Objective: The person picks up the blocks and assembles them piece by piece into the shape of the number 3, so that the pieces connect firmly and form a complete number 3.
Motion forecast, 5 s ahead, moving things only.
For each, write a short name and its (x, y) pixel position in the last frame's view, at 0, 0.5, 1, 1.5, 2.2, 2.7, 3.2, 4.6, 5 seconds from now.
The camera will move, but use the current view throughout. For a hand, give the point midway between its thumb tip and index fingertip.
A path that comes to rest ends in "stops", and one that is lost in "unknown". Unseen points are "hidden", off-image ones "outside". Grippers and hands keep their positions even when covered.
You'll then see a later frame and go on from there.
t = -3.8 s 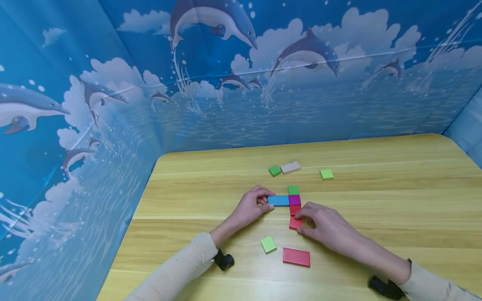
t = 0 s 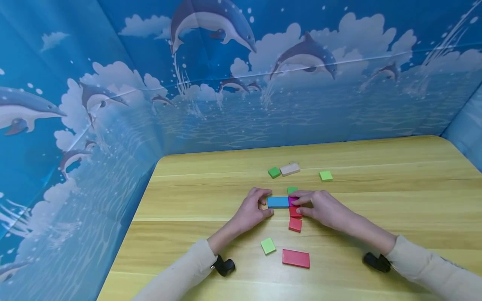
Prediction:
red rectangular block: (296, 258) (296, 258) (296, 258) (296, 258) (297, 259) (296, 251) (287, 241) (282, 236) (282, 236)
left hand: (280, 201) (282, 214) (296, 242) (299, 262) (298, 260) (298, 252) (290, 242) (285, 238) (284, 238)

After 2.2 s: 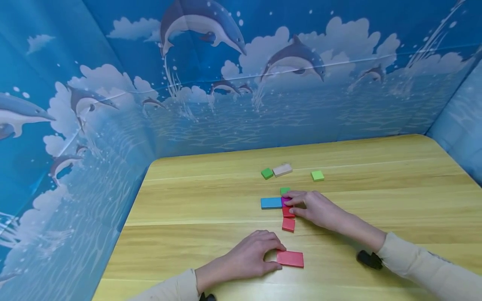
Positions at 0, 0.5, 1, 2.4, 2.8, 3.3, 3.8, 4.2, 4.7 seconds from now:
red rectangular block: (290, 259) (289, 251) (280, 241) (276, 237) stops
left hand: (292, 260) (291, 252) (283, 242) (278, 239) (277, 238) (278, 236) (272, 243) (269, 250) (265, 248)

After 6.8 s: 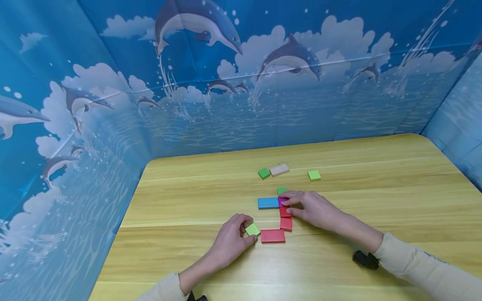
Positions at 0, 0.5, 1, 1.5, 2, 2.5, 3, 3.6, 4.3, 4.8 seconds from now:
left hand: (262, 230) (263, 227) (261, 212) (266, 202) (269, 202) (272, 204) stops

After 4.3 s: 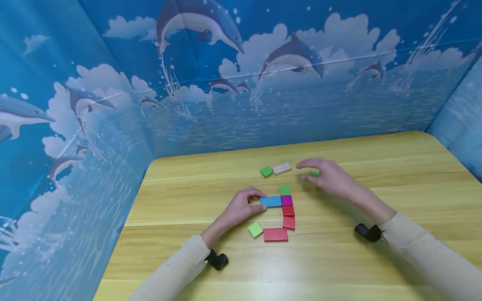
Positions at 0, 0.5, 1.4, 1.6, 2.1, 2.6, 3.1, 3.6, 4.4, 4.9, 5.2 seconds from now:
light green square block: (316, 172) (316, 172) (316, 174) (316, 175) (310, 175) (301, 176) (292, 177) (285, 178) (282, 180) stops
right hand: (306, 173) (317, 169) (323, 175) (323, 174) (318, 174) (309, 175) (300, 176) (293, 178) (291, 181) stops

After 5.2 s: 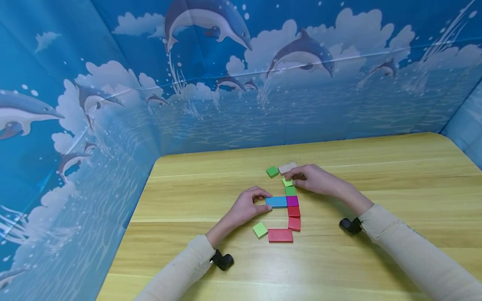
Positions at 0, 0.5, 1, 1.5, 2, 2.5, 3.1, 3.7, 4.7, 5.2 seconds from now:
left hand: (280, 203) (280, 202) (280, 203) (280, 203) (280, 203) (280, 203) (280, 203) (277, 192) (286, 166) (294, 170)

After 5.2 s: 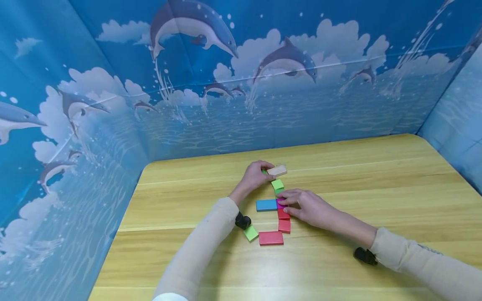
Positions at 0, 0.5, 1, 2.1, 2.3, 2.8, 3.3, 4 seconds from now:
beige rectangular block: (277, 171) (276, 170) (270, 168) (259, 183) (259, 181) (260, 179) stops
left hand: (283, 172) (281, 171) (276, 169) (264, 184) (264, 183) (265, 179) (266, 180) (265, 169)

